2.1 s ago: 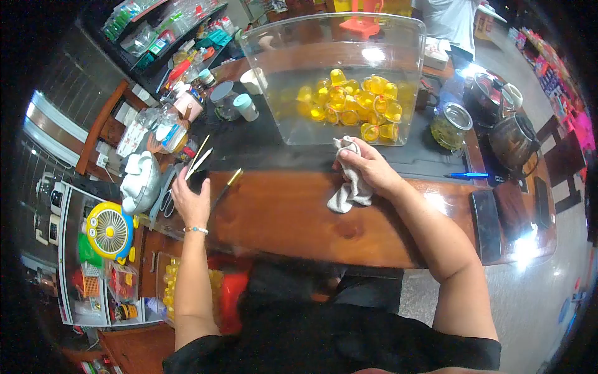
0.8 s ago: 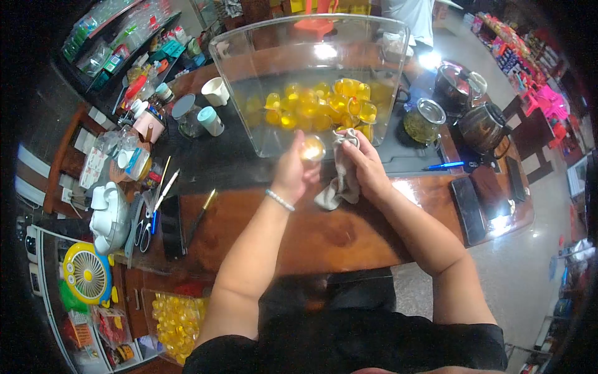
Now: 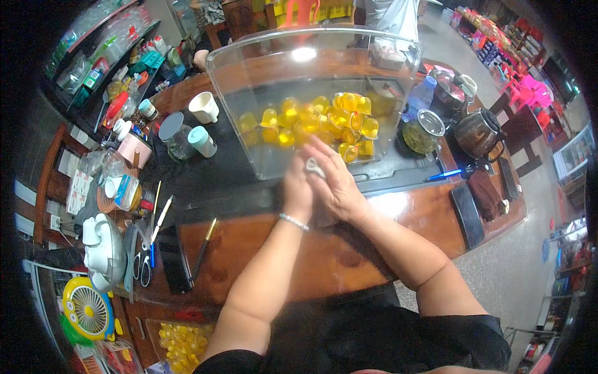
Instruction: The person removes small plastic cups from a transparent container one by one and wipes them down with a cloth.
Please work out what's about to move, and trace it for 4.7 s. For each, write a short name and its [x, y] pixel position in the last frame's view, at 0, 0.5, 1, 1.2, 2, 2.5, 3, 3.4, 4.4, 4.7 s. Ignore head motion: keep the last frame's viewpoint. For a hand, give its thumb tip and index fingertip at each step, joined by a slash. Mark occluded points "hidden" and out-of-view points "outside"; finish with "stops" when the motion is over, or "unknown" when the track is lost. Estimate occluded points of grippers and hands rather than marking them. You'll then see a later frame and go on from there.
light grey cloth: [316, 170] [324, 163] [329, 201] [331, 198] [335, 185] [327, 154] [332, 194] [333, 193] [331, 204] [329, 211]
small yellow plastic cup: hidden hidden [311, 159] [307, 161] hidden hidden [332, 165] [332, 165] [332, 164] [296, 170]
left hand: [297, 152]/[312, 147] [309, 154]/[314, 154] [319, 160]/[307, 145] [319, 161]/[309, 148] [327, 168]/[323, 152] [318, 163]/[317, 146] [325, 164]/[328, 150] [328, 163]/[325, 152] [334, 166]/[330, 157] [287, 159]/[286, 147]
right hand: [312, 179]/[310, 148] [320, 168]/[324, 141] [329, 158]/[318, 161] [331, 157]/[321, 162] [330, 159]/[326, 146] [330, 158]/[328, 139] [345, 144]/[326, 144] [340, 147]/[330, 149] [336, 151]/[321, 157] [315, 168]/[303, 166]

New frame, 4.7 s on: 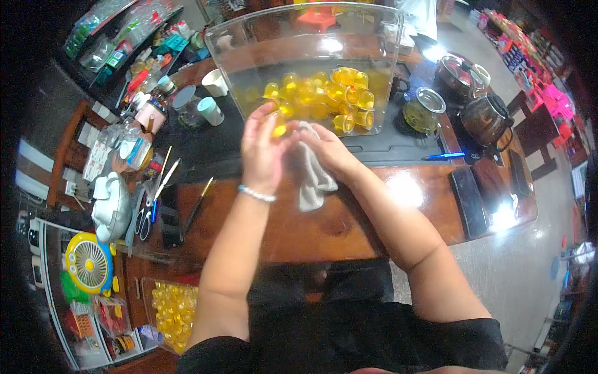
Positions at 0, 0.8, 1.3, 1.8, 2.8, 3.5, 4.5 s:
light grey cloth: [314, 174] [312, 175] [311, 177] [317, 169] [313, 147] [311, 138] [314, 144]
left hand: [269, 116]/[271, 107] [159, 325]/[150, 325] [146, 296]/[139, 296] [318, 110]/[318, 87] [286, 112]/[300, 108] [294, 119]/[306, 118] [281, 113]/[299, 106]
right hand: [302, 131]/[292, 130] [297, 137]/[292, 140] [300, 136]/[292, 138] [327, 112]/[309, 123] [312, 122]/[306, 113] [313, 122]/[310, 110] [320, 114]/[312, 106]

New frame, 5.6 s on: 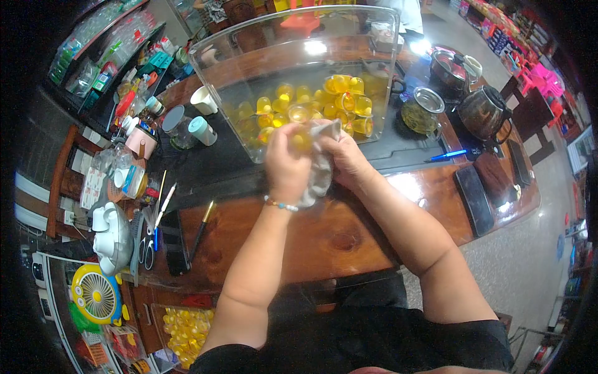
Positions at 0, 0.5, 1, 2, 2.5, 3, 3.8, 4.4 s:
small yellow plastic cup: [300, 141] [312, 143] [298, 134] [301, 138] [250, 135] [310, 140] [303, 131] [266, 142]
left hand: [303, 147]/[299, 124] [317, 147]/[311, 130] [310, 136]/[297, 125] [307, 135]/[308, 130] [248, 134]/[268, 121] [313, 147]/[312, 129] [292, 131]/[302, 127] [263, 132]/[280, 134]
right hand: [316, 133]/[308, 124] [325, 124]/[312, 128] [315, 135]/[306, 133] [323, 126]/[313, 130] [320, 130]/[307, 136] [324, 123]/[305, 127] [315, 136]/[310, 124] [320, 131]/[312, 133]

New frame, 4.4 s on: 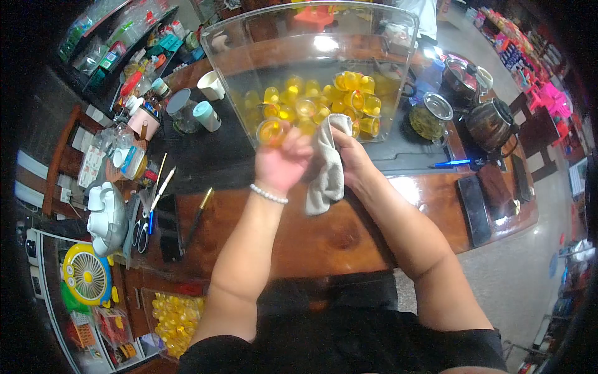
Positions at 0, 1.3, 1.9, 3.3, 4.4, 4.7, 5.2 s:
small yellow plastic cup: hidden [297, 154] [297, 154] [310, 132] [315, 133] [304, 134] [307, 142]
left hand: [270, 122]/[287, 125] [152, 325]/[156, 328] [150, 319]/[151, 329] [301, 132]/[309, 119] [308, 133]/[315, 120] [291, 128]/[304, 117] [302, 130]/[309, 121]
right hand: [327, 126]/[318, 127] [322, 128]/[313, 130] [321, 129]/[311, 129] [309, 145]/[311, 121] [329, 123]/[320, 123] [323, 127]/[317, 120] [318, 132]/[311, 127]

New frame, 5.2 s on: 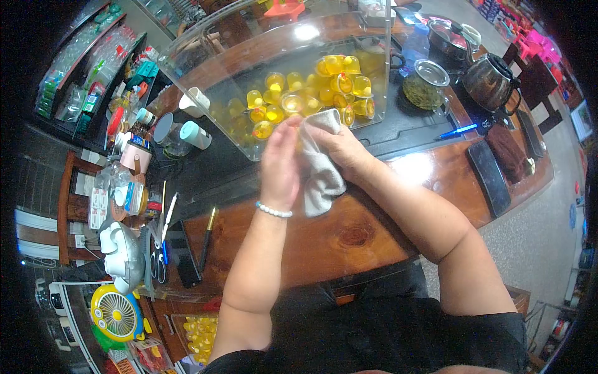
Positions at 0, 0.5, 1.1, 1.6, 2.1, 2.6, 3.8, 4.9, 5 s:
small yellow plastic cup: [298, 141] [295, 126] [302, 129] [308, 132] [304, 140] [293, 126] [284, 132] hidden hidden
left hand: [290, 130]/[296, 118] [288, 132]/[287, 117] [296, 135]/[301, 124] [294, 134]/[300, 119] [293, 135]/[291, 131] [290, 132]/[286, 125] [266, 134]/[280, 120] [160, 288]/[156, 284] [162, 328]/[157, 328]
right hand: [307, 128]/[300, 125] [314, 118]/[305, 116] [309, 125]/[302, 126] [319, 119]/[310, 119] [315, 117]/[307, 120] [305, 129]/[299, 126] stops

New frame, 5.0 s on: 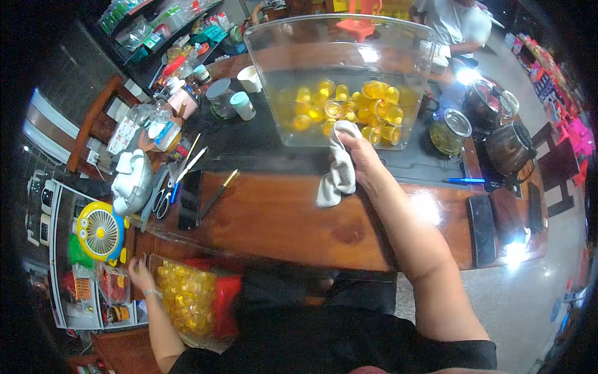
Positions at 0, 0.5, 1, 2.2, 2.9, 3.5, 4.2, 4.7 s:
left hand: [139, 259]/[134, 258] [155, 305]/[155, 310] [148, 300]/[148, 304] [322, 127]/[323, 127] [324, 121]/[335, 116] [334, 129]/[331, 117] [332, 132]/[328, 116] [322, 125]/[328, 118]
right hand: [337, 132]/[334, 132] [336, 131]/[332, 132] [337, 132]/[333, 131] [331, 132]/[332, 118] [338, 128]/[334, 123] [347, 123]/[337, 124] [341, 125]/[337, 122] [340, 129]/[337, 119]

